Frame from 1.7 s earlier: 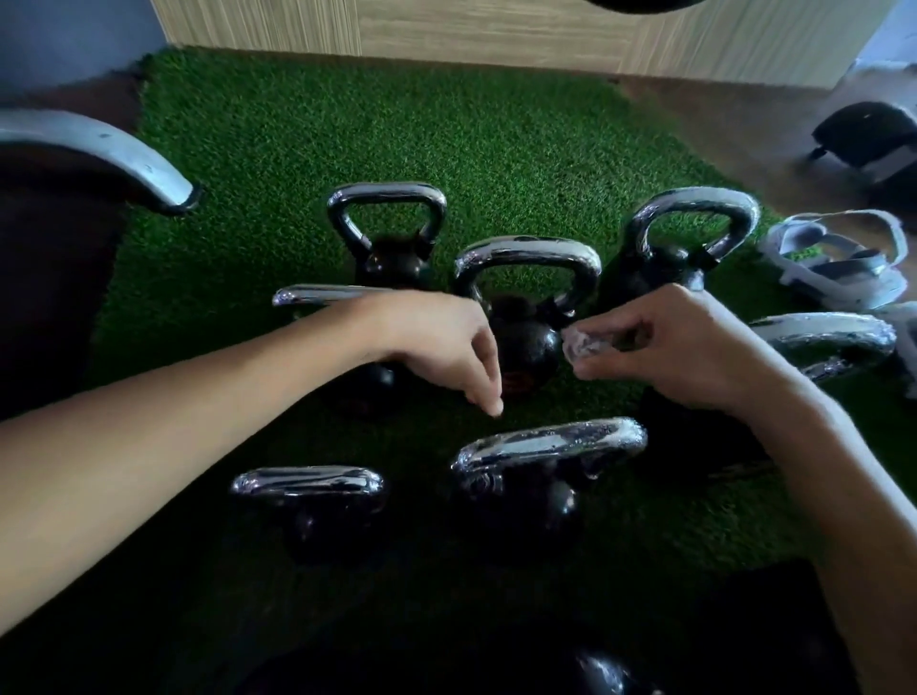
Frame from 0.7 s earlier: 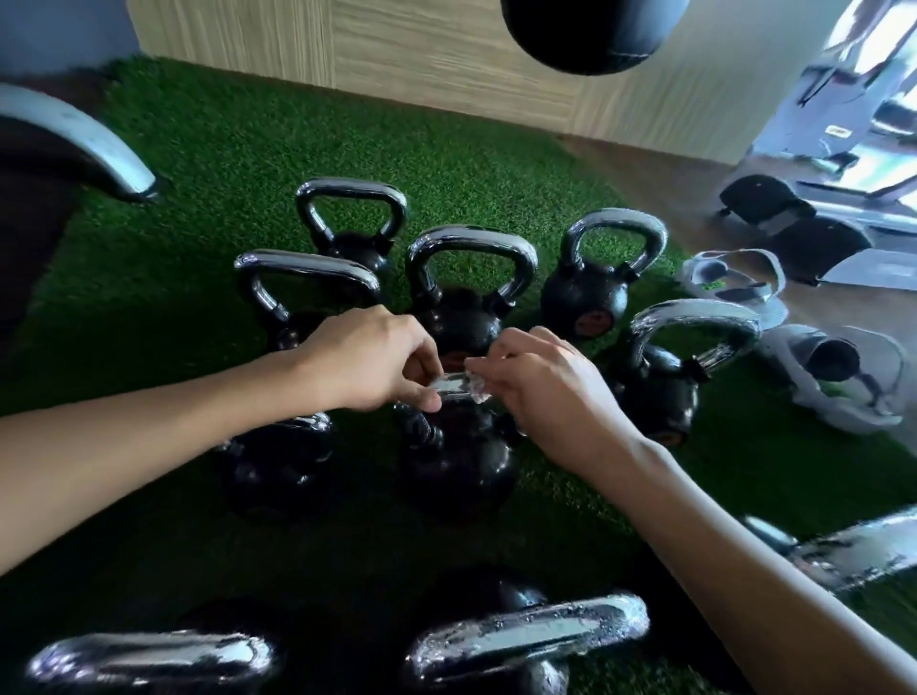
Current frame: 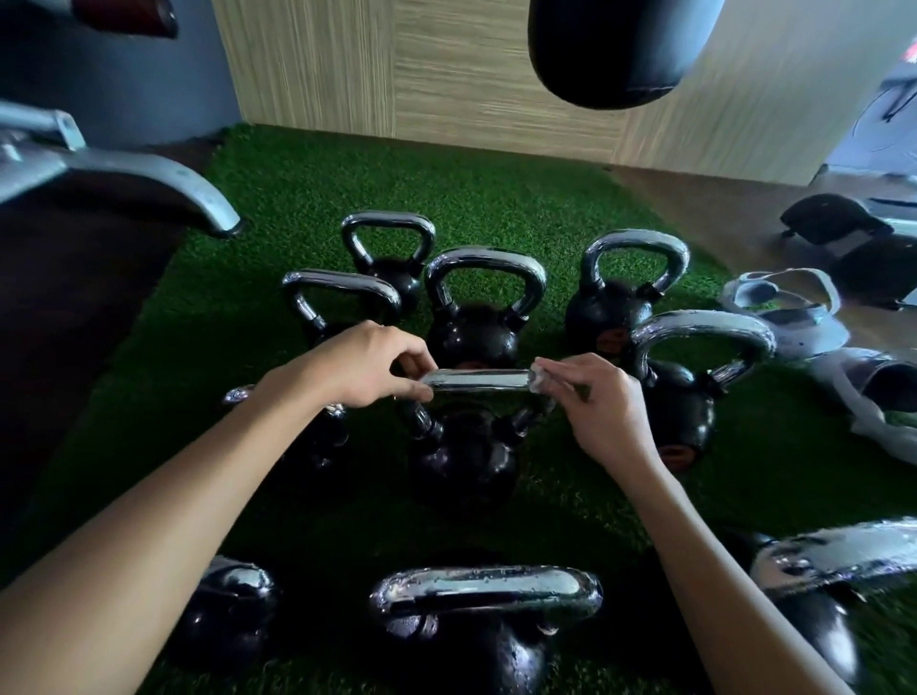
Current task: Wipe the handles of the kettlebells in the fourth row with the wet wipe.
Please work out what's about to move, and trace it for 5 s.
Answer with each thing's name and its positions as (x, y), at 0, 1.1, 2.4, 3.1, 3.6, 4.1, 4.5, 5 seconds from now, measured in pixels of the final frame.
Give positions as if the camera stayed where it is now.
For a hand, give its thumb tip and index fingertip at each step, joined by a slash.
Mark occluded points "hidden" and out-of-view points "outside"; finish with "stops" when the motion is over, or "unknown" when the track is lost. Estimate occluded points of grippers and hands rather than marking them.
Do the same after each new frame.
crumpled white wet wipe: (539, 378) (482, 344) (398, 385) (434, 372) (441, 358) (447, 342) (464, 360) (497, 386)
black kettlebell with chrome handle: (468, 437) (468, 437) (468, 436) (474, 435) (478, 433) (485, 436) (482, 438) (485, 430)
left hand: (434, 398)/(435, 378) (476, 324)/(471, 344) (395, 397)/(399, 382) (441, 379)/(441, 395) (451, 360)/(453, 380) (461, 351)/(453, 351) (474, 368)/(451, 336) (503, 391)/(505, 387)
right hand: (544, 382)/(536, 369) (486, 351)/(490, 333) (507, 389)/(504, 361) (520, 434)/(548, 457) (517, 433)/(525, 456) (518, 434)/(548, 465) (516, 433)/(524, 447) (517, 434)/(517, 431)

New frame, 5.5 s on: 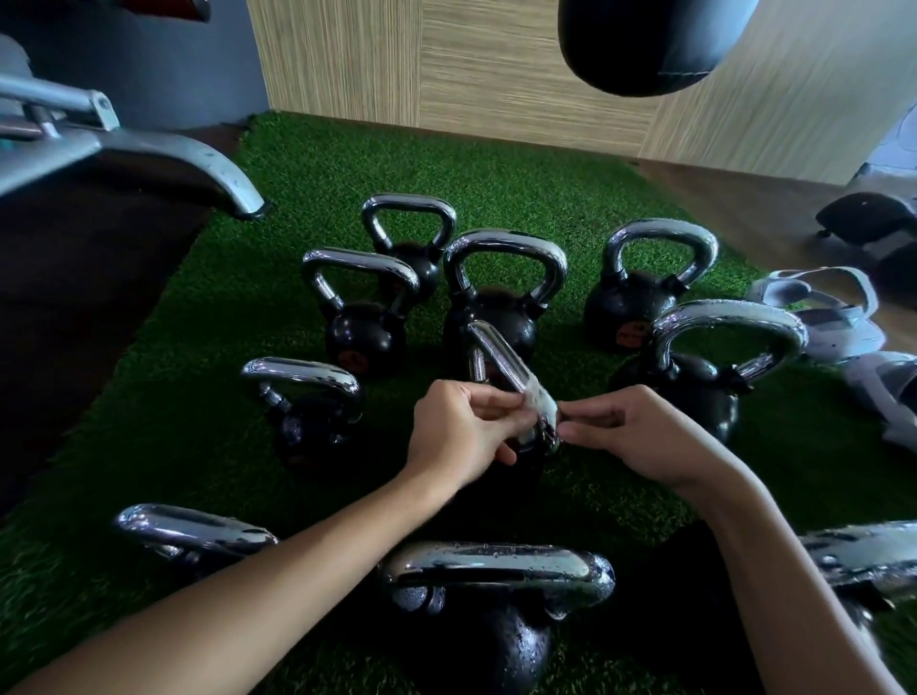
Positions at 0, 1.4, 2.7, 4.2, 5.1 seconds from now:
crumpled white wet wipe: (540, 406) (539, 373) (524, 380) (515, 374) (489, 452)
left hand: (534, 413)/(525, 400) (556, 400)/(503, 356) (479, 443)/(527, 336) (480, 444)/(522, 336) (483, 443)/(513, 344)
right hand: (557, 436)/(539, 409) (554, 382)/(552, 363) (540, 369)/(535, 365) (510, 373)/(522, 362) (488, 452)/(490, 434)

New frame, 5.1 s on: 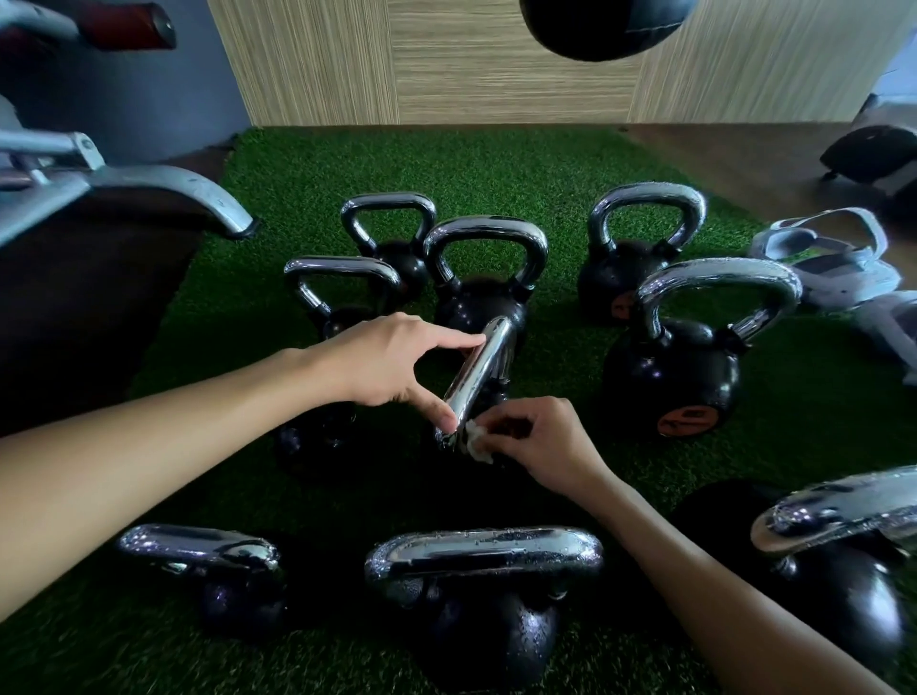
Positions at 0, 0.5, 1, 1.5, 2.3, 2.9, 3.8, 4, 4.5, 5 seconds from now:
crumpled white wet wipe: (477, 441) (472, 441) (470, 425) (495, 374) (543, 331) (515, 325) (531, 408) (487, 491) (435, 547) (505, 550)
left hand: (462, 433)/(489, 330) (456, 432)/(477, 350) (455, 430)/(455, 384) (460, 429)/(452, 402) (474, 440)/(453, 393) (466, 428)/(461, 367) (425, 506)/(429, 476) (389, 559)/(403, 525) (383, 598)/(400, 544) (393, 604)/(406, 543)
right hand: (476, 441)/(477, 423) (482, 440)/(463, 424) (472, 421)/(460, 411) (487, 372)/(481, 367) (544, 334)/(548, 328) (521, 333)/(489, 313) (529, 418)/(520, 403) (483, 506)/(501, 463) (457, 544)/(429, 513) (521, 547)/(508, 533)

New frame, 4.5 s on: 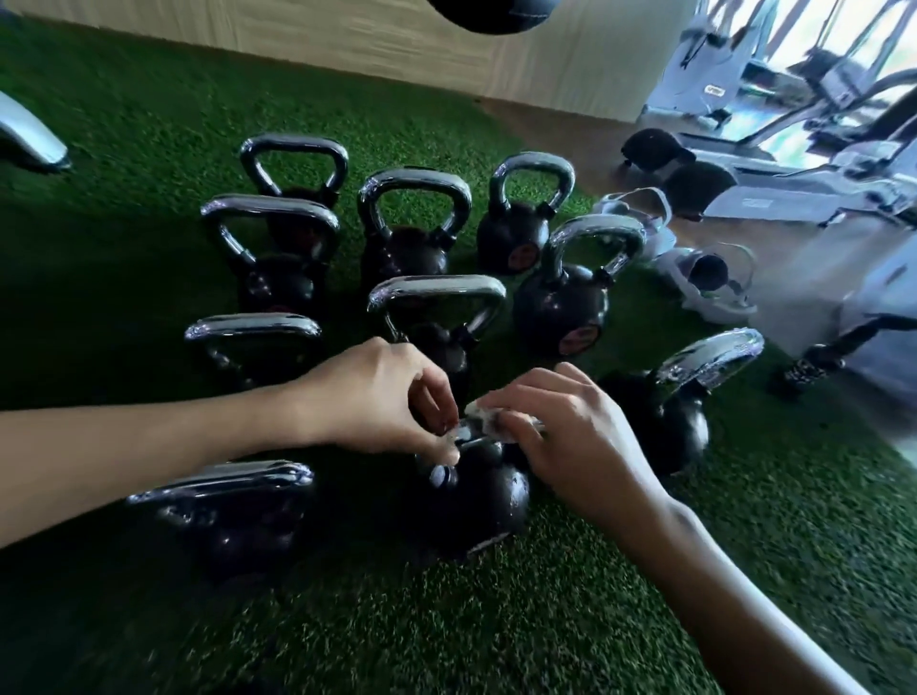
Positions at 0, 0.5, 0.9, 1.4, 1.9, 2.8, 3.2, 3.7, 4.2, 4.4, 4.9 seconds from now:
crumpled white wet wipe: (487, 420) (537, 411) (545, 404) (570, 416) (592, 409) (460, 420) (416, 452) (416, 434) (439, 400) (433, 388) (479, 394)
black kettlebell with chrome handle: (477, 484) (477, 484) (477, 484) (477, 484) (477, 484) (477, 484) (477, 478) (482, 470) (482, 462) (481, 463) (495, 464)
left hand: (463, 459)/(457, 425) (470, 462)/(462, 423) (479, 465)/(469, 429) (472, 467)/(473, 437) (506, 427)/(495, 397) (462, 427)/(453, 412) (420, 469)/(403, 439) (432, 444)/(407, 429) (444, 408)/(428, 396) (443, 398)/(421, 384) (496, 408)/(462, 397)
right hand: (503, 414)/(479, 396) (557, 400)/(529, 404) (565, 420)/(549, 388) (580, 415)/(572, 403) (602, 410)/(600, 389) (566, 420)/(544, 398) (566, 421)/(544, 397) (577, 446)/(563, 413) (572, 478)/(564, 438) (570, 482)/(563, 444) (590, 479)/(562, 440)

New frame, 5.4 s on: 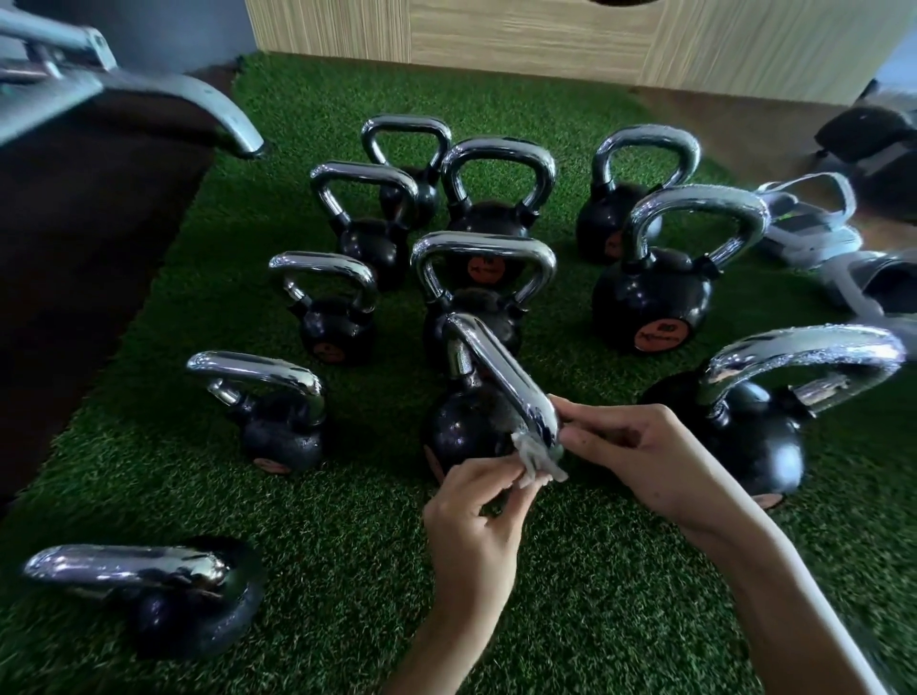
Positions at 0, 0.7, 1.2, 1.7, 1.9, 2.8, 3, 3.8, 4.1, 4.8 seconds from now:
crumpled white wet wipe: (536, 459) (594, 372) (610, 364) (530, 356) (534, 352) (511, 399) (487, 467) (451, 450) (415, 440) (433, 382)
black kettlebell with chrome handle: (484, 413) (501, 419) (494, 430) (497, 432) (498, 432) (485, 433) (485, 430) (462, 415) (431, 405) (439, 411)
left hand: (541, 480)/(532, 462) (545, 377)/(453, 299) (534, 412)/(490, 298) (485, 403)/(533, 322) (483, 400)/(531, 321) (487, 401)/(524, 323) (482, 402)/(520, 325) (459, 387)/(493, 308) (410, 372)/(453, 304) (417, 365)/(462, 302)
right hand: (565, 440)/(550, 403) (602, 381)/(599, 354) (612, 368)/(618, 350) (535, 352)/(531, 349) (534, 355)/(535, 342) (511, 406)/(520, 389) (483, 469)/(484, 455) (451, 451)/(441, 428) (414, 441)/(400, 428) (426, 374)/(429, 364)

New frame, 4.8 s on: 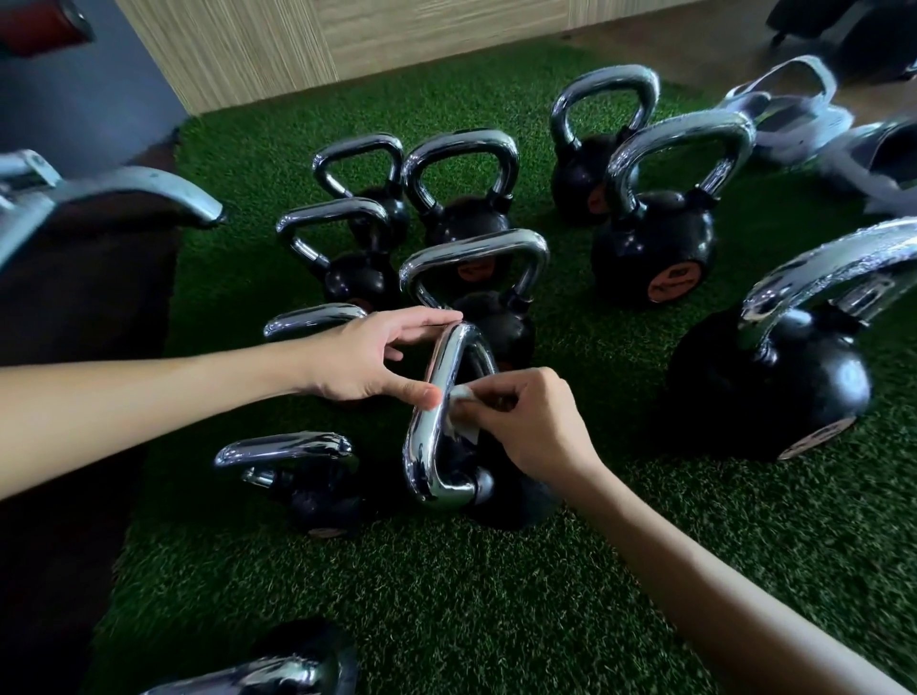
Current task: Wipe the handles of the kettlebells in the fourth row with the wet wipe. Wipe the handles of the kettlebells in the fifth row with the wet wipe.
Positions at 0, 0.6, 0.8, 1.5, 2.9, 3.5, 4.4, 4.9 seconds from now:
crumpled white wet wipe: (461, 411) (468, 382) (474, 368) (567, 381) (620, 379) (715, 276) (889, 228) (876, 234)
black kettlebell with chrome handle: (476, 437) (475, 441) (477, 441) (532, 446) (515, 446) stops
left hand: (441, 404)/(466, 319) (437, 412)/(464, 322) (438, 409)/(465, 320) (540, 411)/(546, 320) (440, 394)/(444, 377) (635, 290)/(624, 277) (809, 304)/(771, 289) (826, 299)/(781, 285)
right hand: (453, 406)/(452, 394) (461, 379)/(460, 366) (466, 359)/(476, 355) (552, 393)/(556, 370) (592, 413)/(594, 360) (692, 304)/(687, 280) (898, 229)/(880, 222) (889, 243)/(878, 240)

